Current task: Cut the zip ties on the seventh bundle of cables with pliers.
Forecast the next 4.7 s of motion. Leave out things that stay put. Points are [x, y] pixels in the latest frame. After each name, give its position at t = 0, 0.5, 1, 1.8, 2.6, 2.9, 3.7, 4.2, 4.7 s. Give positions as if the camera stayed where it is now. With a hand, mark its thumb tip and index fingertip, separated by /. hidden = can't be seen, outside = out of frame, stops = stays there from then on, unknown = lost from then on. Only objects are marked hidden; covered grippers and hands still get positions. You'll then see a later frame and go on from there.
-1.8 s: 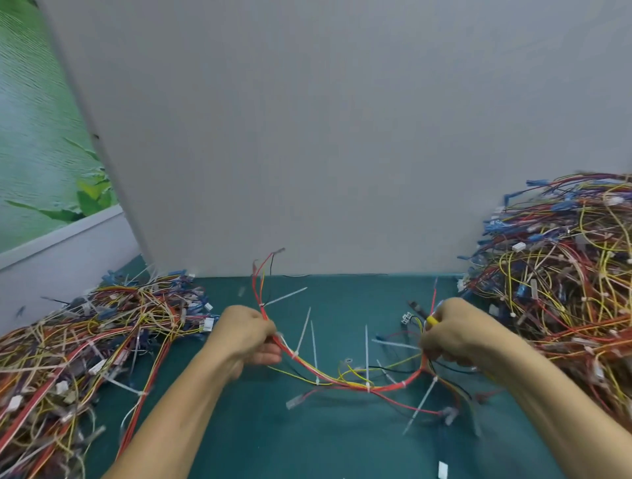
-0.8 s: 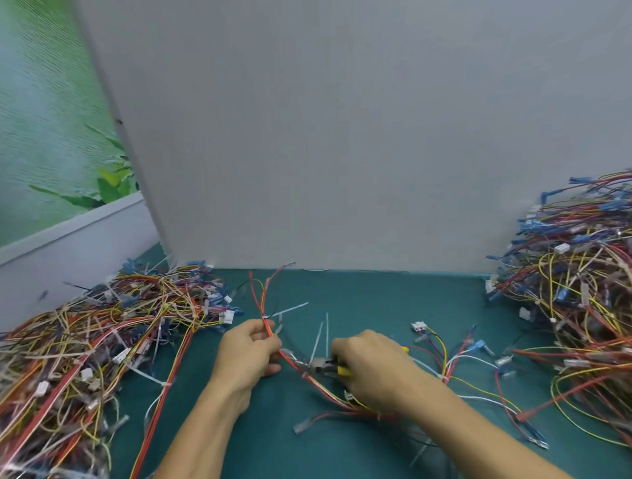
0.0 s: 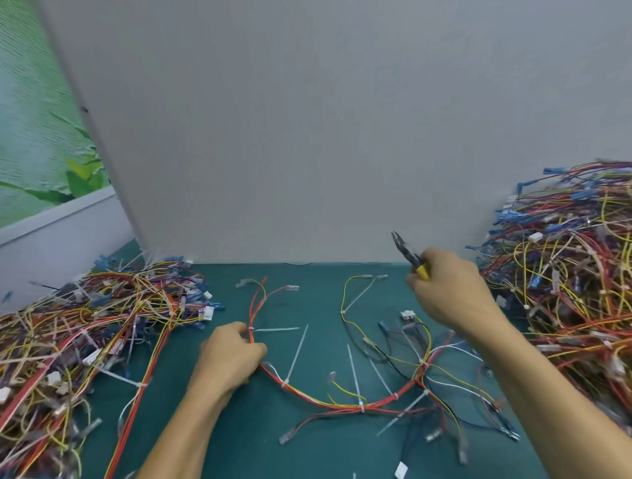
red and yellow cable bundle: [361, 408] [351, 409] [333, 415] [338, 413] [375, 390] [376, 388] [374, 396] [375, 401] [372, 420]
yellow-handled cutting pliers: [420, 269] [434, 352] [427, 345] [411, 356] [399, 366] [395, 368] [392, 361] [385, 371] [448, 340]
left hand: [256, 350]/[261, 345] [255, 335]/[253, 318] [253, 332]/[245, 319] [291, 314]/[291, 315] [376, 378]/[369, 379] [366, 399]/[364, 391] [378, 379]/[376, 372] [375, 392]/[375, 385] [375, 410]/[377, 399]
right hand: [412, 273]/[416, 275] [417, 362]/[434, 364] [404, 356]/[423, 362] [402, 361]/[416, 359] [381, 380]/[391, 374] [378, 389]/[383, 378] [377, 380]/[383, 362] [375, 391]/[377, 364] [431, 367]/[418, 347]

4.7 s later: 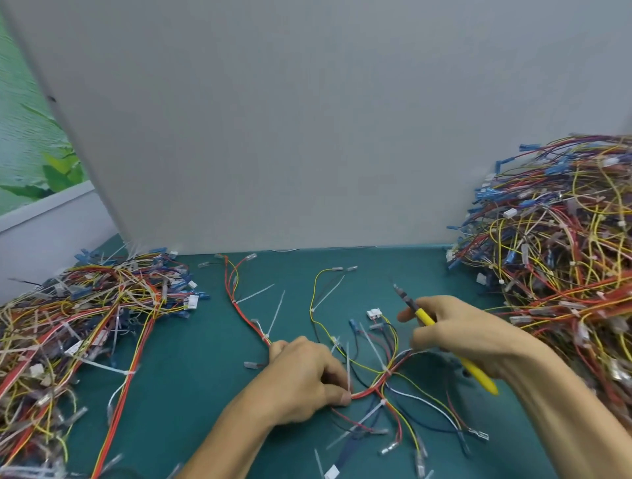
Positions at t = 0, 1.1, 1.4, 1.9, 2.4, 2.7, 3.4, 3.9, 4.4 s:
red and yellow cable bundle: [353, 396] [347, 401] [349, 401] [354, 396] [353, 396] [349, 395] [365, 393] stops
yellow-handled cutting pliers: [424, 316] [383, 407] [384, 404] [394, 387] [422, 338] [446, 331] [439, 362] [436, 366] [433, 367]
left hand: [355, 387]/[357, 376] [344, 389]/[353, 386] [342, 386]/[354, 385] [344, 389]/[356, 385] [345, 392]/[354, 387] [353, 351]/[355, 347] [358, 338]/[360, 329] [377, 347]/[385, 348] [378, 346]/[386, 350]
right hand: [407, 343]/[396, 325] [381, 402]/[380, 398] [383, 399]/[386, 398] [388, 389]/[409, 393] [420, 367]/[417, 343] [427, 342]/[432, 338] [448, 353]/[432, 342] [454, 361]/[455, 363] [450, 360]/[447, 362]

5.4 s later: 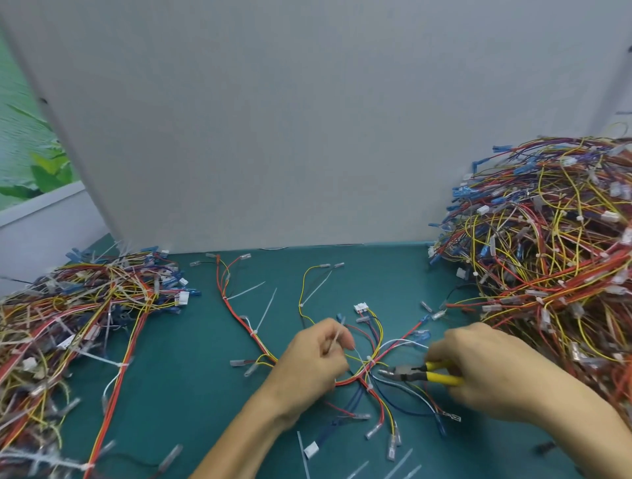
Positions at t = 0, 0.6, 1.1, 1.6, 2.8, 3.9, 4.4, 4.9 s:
red and yellow cable bundle: [345, 382] [368, 382] [367, 384] [366, 384] [325, 384] [323, 388] [317, 390] [336, 387]
yellow-handled cutting pliers: [430, 373] [422, 381] [420, 383] [416, 384] [381, 378] [378, 387] [391, 389] [379, 380]
bunch of white zip tie tails: [335, 338] [330, 331] [331, 331] [331, 331] [321, 333] [318, 331] [312, 326] [320, 337]
left hand: [340, 361]/[350, 351] [370, 365]/[368, 373] [372, 364]/[368, 370] [373, 363]/[370, 372] [336, 347]/[324, 359] [331, 345]/[320, 357] [326, 340]/[317, 346] [342, 358]/[328, 367]
right hand: [437, 374]/[437, 370] [428, 381]/[432, 375] [417, 376]/[423, 370] [423, 372]/[418, 361] [385, 370]/[379, 358] [395, 374]/[376, 368] [409, 373]/[398, 376] [397, 370]/[395, 374]

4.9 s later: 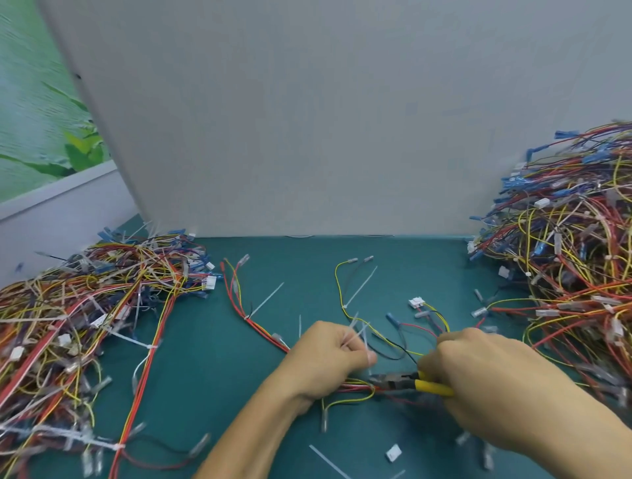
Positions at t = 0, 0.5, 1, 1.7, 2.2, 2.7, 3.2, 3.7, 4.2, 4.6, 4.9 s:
red and yellow cable bundle: [369, 387] [372, 388] [371, 388] [373, 387] [373, 394] [395, 421] [388, 420] [388, 420] [389, 419] [324, 371] [319, 371]
yellow-handled cutting pliers: [418, 383] [431, 381] [419, 383] [414, 366] [400, 389] [405, 387] [389, 395] [387, 396] [389, 383] [350, 393] [357, 395]
bunch of white zip tie tails: [353, 333] [353, 335] [353, 335] [348, 304] [283, 287] [329, 334] [335, 332] [335, 332] [320, 302] [266, 276] [292, 319]
left hand: [376, 356]/[361, 365] [374, 360]/[363, 363] [375, 359]/[362, 363] [368, 320]/[355, 328] [293, 310]/[296, 304] [358, 363]/[366, 351] [355, 354]/[355, 357] [355, 353]/[353, 356] [336, 312]/[332, 319] [281, 284]/[283, 289] [298, 326]/[292, 326]
right hand: [439, 375]/[436, 378] [442, 373]/[441, 375] [429, 371]/[432, 377] [424, 361]/[427, 361] [403, 394]/[401, 377] [418, 384]/[411, 377] [407, 390]/[399, 382] [408, 390]/[404, 392] [401, 380]/[396, 372] [347, 389]/[353, 368] [360, 399]/[356, 377]

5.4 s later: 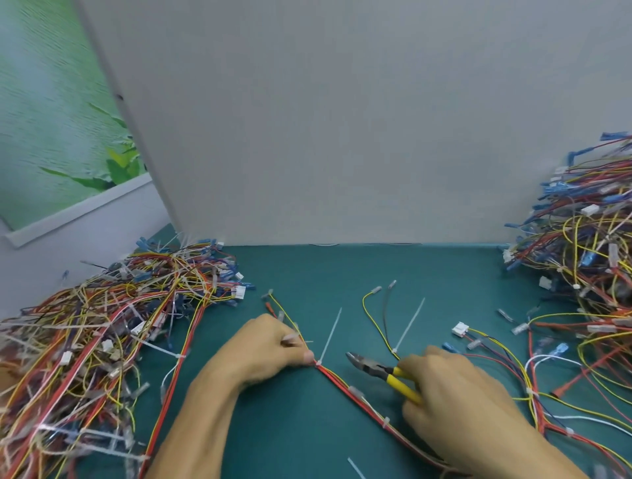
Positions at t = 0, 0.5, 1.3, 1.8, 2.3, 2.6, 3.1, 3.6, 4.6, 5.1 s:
red and yellow cable bundle: [386, 424] [370, 414] [360, 406] [359, 404] [355, 405] [364, 413] [428, 460] stops
yellow-handled cutting pliers: [392, 377] [358, 376] [353, 376] [351, 376] [350, 380] [355, 374] [421, 303] [381, 317] [444, 382] [433, 388]
bunch of white zip tie tails: [296, 340] [299, 332] [298, 332] [318, 321] [314, 329] [306, 303] [317, 287] [358, 333] [365, 346] [365, 346]
left hand: [316, 353]/[293, 366] [309, 368]/[306, 363] [310, 367]/[307, 363] [325, 344]/[323, 335] [324, 348]/[317, 353] [319, 320]/[314, 329] [336, 303]/[342, 307] [379, 361]/[381, 351] [381, 367]/[376, 374] [380, 368]/[376, 376]
right hand: [400, 382]/[399, 376] [371, 377]/[372, 378] [368, 379]/[370, 382] [373, 375]/[360, 373] [358, 372]/[359, 370] [368, 376]/[366, 368] [411, 315]/[424, 322] [366, 333]/[367, 332] [462, 375]/[457, 380] [454, 378]/[450, 384]

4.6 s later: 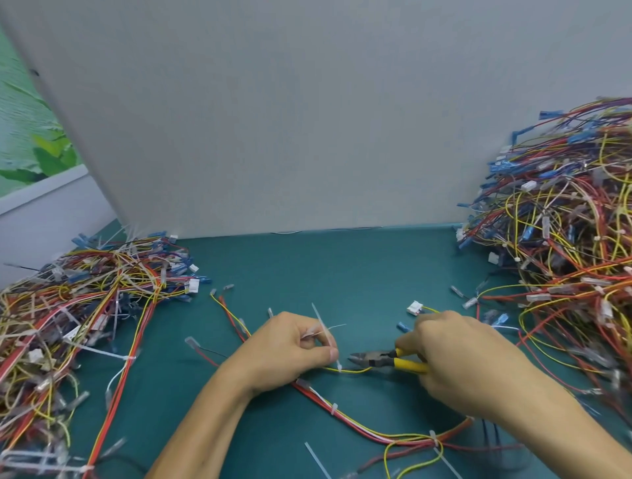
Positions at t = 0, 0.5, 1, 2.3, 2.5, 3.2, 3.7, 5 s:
red and yellow cable bundle: [385, 439] [384, 439] [384, 440] [384, 439] [385, 438] [381, 435] [377, 439] [344, 386]
yellow-handled cutting pliers: [398, 360] [387, 368] [384, 370] [386, 357] [427, 330] [449, 337] [437, 347] [420, 306]
bunch of white zip tie tails: [321, 332] [320, 332] [322, 335] [312, 312] [304, 287] outside hidden hidden
left hand: [336, 352]/[332, 359] [336, 353]/[332, 361] [336, 355]/[332, 362] [326, 335]/[321, 344] [314, 306]/[301, 324] outside [330, 378]/[294, 402] [288, 322]/[283, 288]
right hand: [414, 352]/[410, 357] [407, 355]/[402, 362] [407, 356]/[397, 362] [400, 352]/[398, 355] [436, 343]/[442, 338] [459, 363]/[467, 349] [455, 357]/[459, 345] [421, 323]/[437, 327]

